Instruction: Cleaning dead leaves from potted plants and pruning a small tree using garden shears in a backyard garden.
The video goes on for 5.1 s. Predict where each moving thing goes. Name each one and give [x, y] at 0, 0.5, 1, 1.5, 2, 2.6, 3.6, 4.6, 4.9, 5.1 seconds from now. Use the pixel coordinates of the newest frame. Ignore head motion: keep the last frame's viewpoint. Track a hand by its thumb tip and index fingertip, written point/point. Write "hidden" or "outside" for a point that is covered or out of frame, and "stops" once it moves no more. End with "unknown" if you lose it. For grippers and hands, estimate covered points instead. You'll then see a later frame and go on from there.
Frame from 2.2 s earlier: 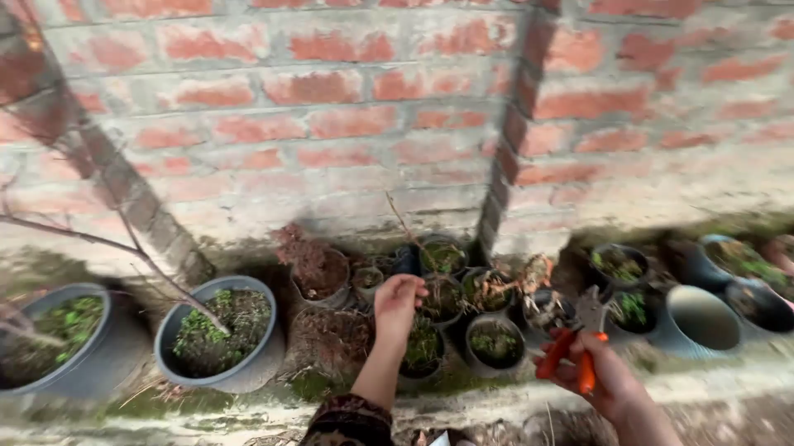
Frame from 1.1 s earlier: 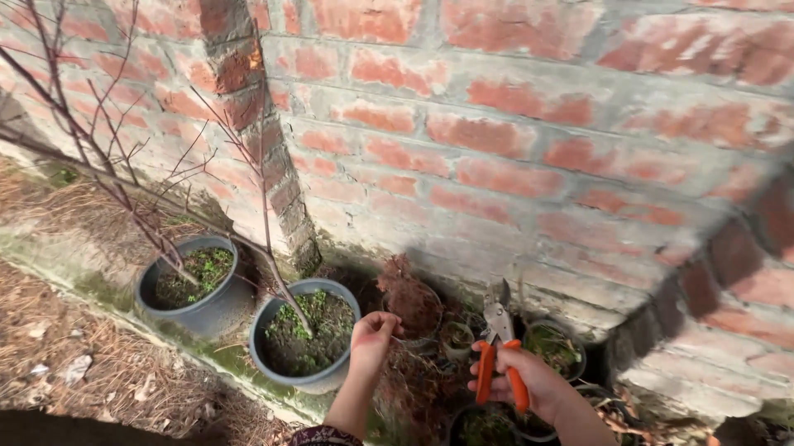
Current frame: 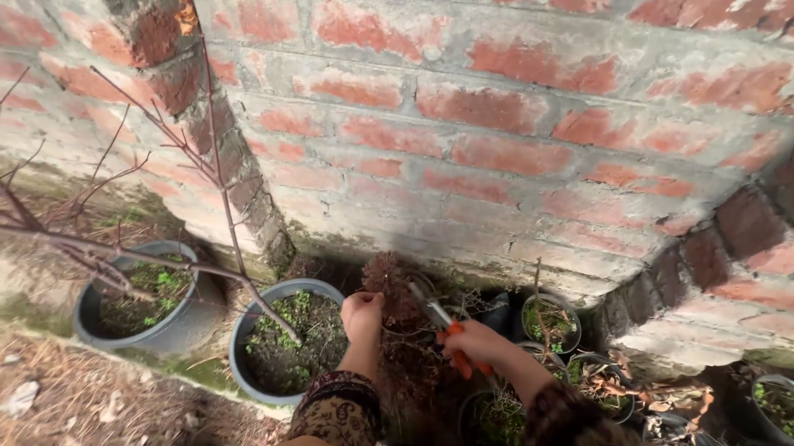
orange-handled pruning shears: [450, 328] [431, 308] [427, 310] [439, 347] [399, 334] [409, 328] [429, 365] [390, 337] [411, 330] [425, 334]
left hand: [379, 296]/[382, 303] [379, 301]/[380, 305] [382, 306]/[382, 310] [367, 336]/[367, 342] [356, 334]/[362, 354] [348, 339]/[357, 347] [366, 341]/[373, 349] [339, 350]/[350, 359] stops
right hand: [442, 349]/[441, 350] [429, 324]/[438, 333] [422, 325]/[440, 336] [433, 366]/[447, 374] [390, 340]/[383, 354] [393, 335]/[396, 348] [414, 363]/[414, 372] [376, 330]/[388, 339] [393, 332]/[404, 338] [405, 337]/[413, 345]

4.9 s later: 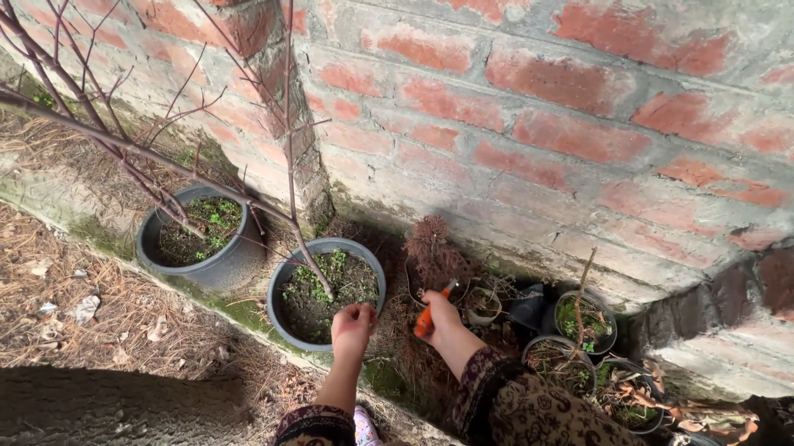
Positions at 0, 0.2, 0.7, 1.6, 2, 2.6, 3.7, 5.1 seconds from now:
orange-handled pruning shears: [438, 301] [452, 307] [452, 315] [476, 322] [481, 300] [462, 292] [459, 312] [483, 296]
left hand: [368, 307]/[377, 316] [371, 306]/[379, 316] [386, 302]/[392, 309] [387, 306]/[396, 318] [373, 307]/[384, 318] [373, 307]/[383, 319] [381, 305]/[387, 310] [383, 304]/[391, 313]
right hand: [421, 299]/[430, 308] [432, 306]/[438, 315] [434, 322]/[441, 331] [473, 344]/[484, 335] [485, 319]/[490, 318] [456, 309]/[461, 316] [455, 319]/[444, 334] [483, 311]/[497, 313]

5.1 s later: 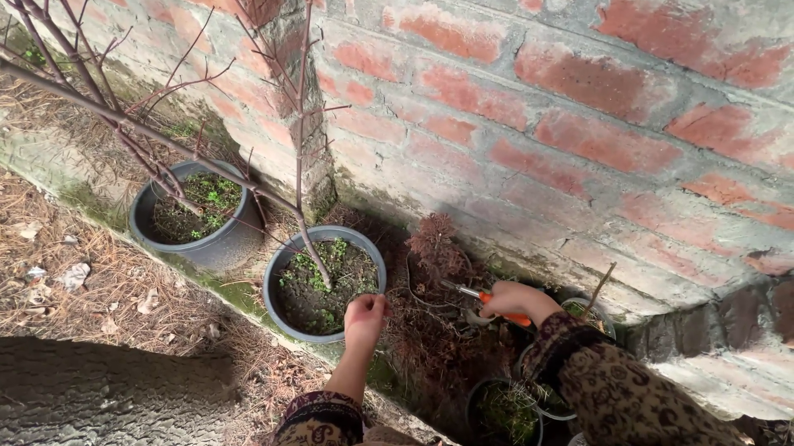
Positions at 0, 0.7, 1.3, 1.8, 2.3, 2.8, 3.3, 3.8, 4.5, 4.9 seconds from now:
orange-handled pruning shears: [485, 299] [463, 309] [474, 315] [462, 301] [478, 306] [473, 309] [461, 283] [471, 305] [425, 305] [448, 311]
left hand: [383, 299]/[391, 310] [372, 298]/[382, 309] [391, 300]/[396, 307] [371, 307]/[379, 313] [377, 305]/[386, 316] [384, 308]/[389, 312] [369, 307]/[378, 316] [374, 308]/[383, 319] [374, 314]/[381, 321] [374, 315]/[381, 321]
right hand: [485, 314]/[498, 317] [463, 321]/[479, 324] [468, 331]/[491, 315] [458, 315]/[477, 304] [465, 313]/[466, 320] [471, 323]/[490, 305] [456, 296]/[479, 279] [461, 315]/[463, 317] [423, 294]/[413, 303] [437, 305]/[437, 310]

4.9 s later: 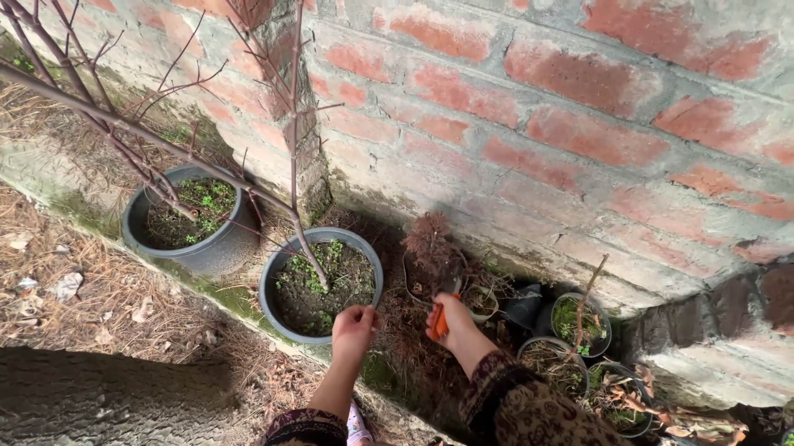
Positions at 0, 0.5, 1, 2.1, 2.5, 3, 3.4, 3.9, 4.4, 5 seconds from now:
orange-handled pruning shears: [447, 307] [483, 271] [485, 254] [474, 223] [474, 211] [453, 213] [458, 199] [432, 205] [438, 186] [446, 179]
left hand: [372, 312]/[380, 318] [382, 282]/[390, 291] [376, 272]/[384, 281] [379, 265]/[389, 276] [376, 266]/[386, 278] [379, 265]/[389, 275] [377, 264]/[386, 276] [379, 262]/[387, 276] [377, 266]/[384, 274] [383, 261]/[390, 273]
right hand: [436, 301]/[435, 307] [474, 282]/[485, 289] [475, 266]/[493, 274] [485, 234]/[491, 215] [492, 220]/[497, 209] [464, 215]/[459, 206] [465, 188]/[465, 184] [435, 201]/[439, 200] [448, 191]/[446, 186] [443, 192]/[444, 192]

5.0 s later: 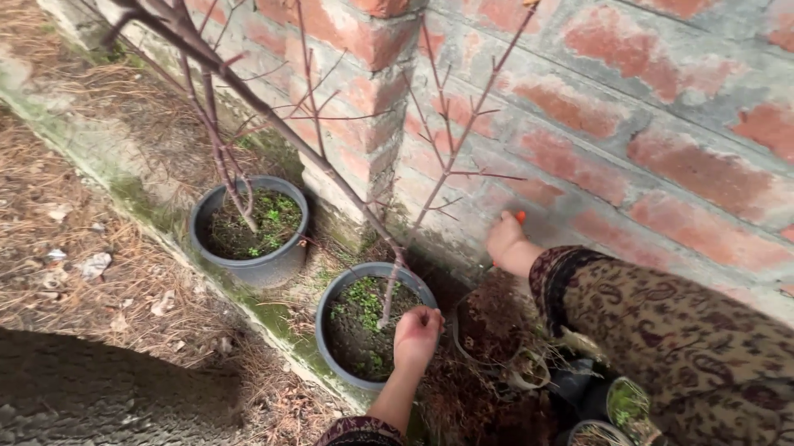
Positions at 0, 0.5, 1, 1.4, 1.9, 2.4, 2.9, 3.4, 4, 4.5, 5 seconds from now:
orange-handled pruning shears: [505, 235] [489, 257] [536, 245] [538, 252] [517, 306] [557, 308] [545, 306] [536, 307] [543, 311] [553, 304] [557, 307]
left hand: [436, 311]/[442, 326] [442, 312]/[448, 328] [450, 308]/[456, 323] [470, 301]/[476, 315] [517, 298]/[512, 318] [545, 291]/[538, 312] [521, 288]/[522, 292] [523, 288]/[526, 305] [527, 292]/[529, 305] [529, 277]/[534, 297] [537, 296]/[536, 315]
right hand: [501, 248]/[500, 247] [493, 266]/[492, 269] [562, 249]/[559, 255] [535, 265]/[541, 275] [518, 320]/[510, 334] [527, 324]/[535, 345] [530, 318]/[524, 337] [520, 315]/[516, 313] [530, 321]/[527, 318] [538, 312]/[528, 318] [530, 313]/[528, 319]

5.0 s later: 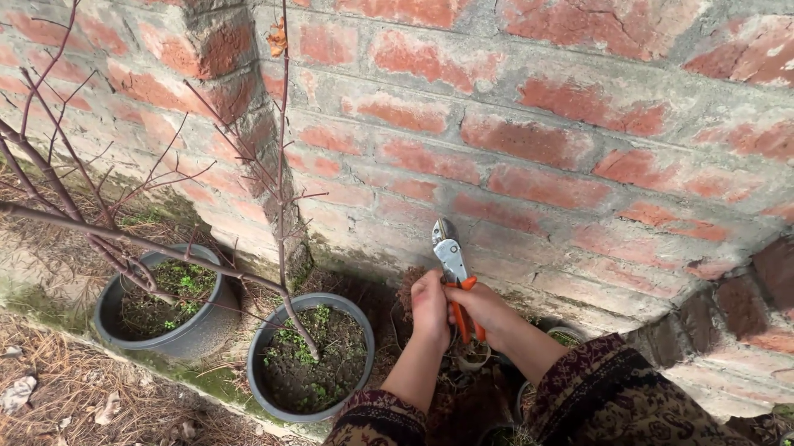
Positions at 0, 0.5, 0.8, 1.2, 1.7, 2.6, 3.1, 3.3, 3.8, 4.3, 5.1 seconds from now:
orange-handled pruning shears: [458, 278] [469, 255] [476, 272] [457, 275] [468, 269] [459, 317] [523, 264] [603, 279] [693, 411] [650, 428] [571, 405]
left hand: [441, 274]/[445, 291] [393, 262]/[405, 259] [381, 272]/[396, 271] [367, 282]/[377, 276] [374, 283]/[382, 277] [372, 291]/[382, 284] [424, 273]/[437, 268] [481, 273]/[497, 275] [571, 331]/[571, 324] [576, 331]/[580, 330] [542, 312]/[542, 309]
right hand: [432, 290]/[438, 296] [459, 282]/[471, 281] [489, 288]/[492, 288] [469, 283]/[475, 288] [467, 280]/[473, 288] [447, 332]/[461, 335] [503, 262]/[505, 282] [592, 285]/[584, 302] [683, 406]/[664, 414] [639, 430]/[607, 428] [562, 408]/[538, 419]

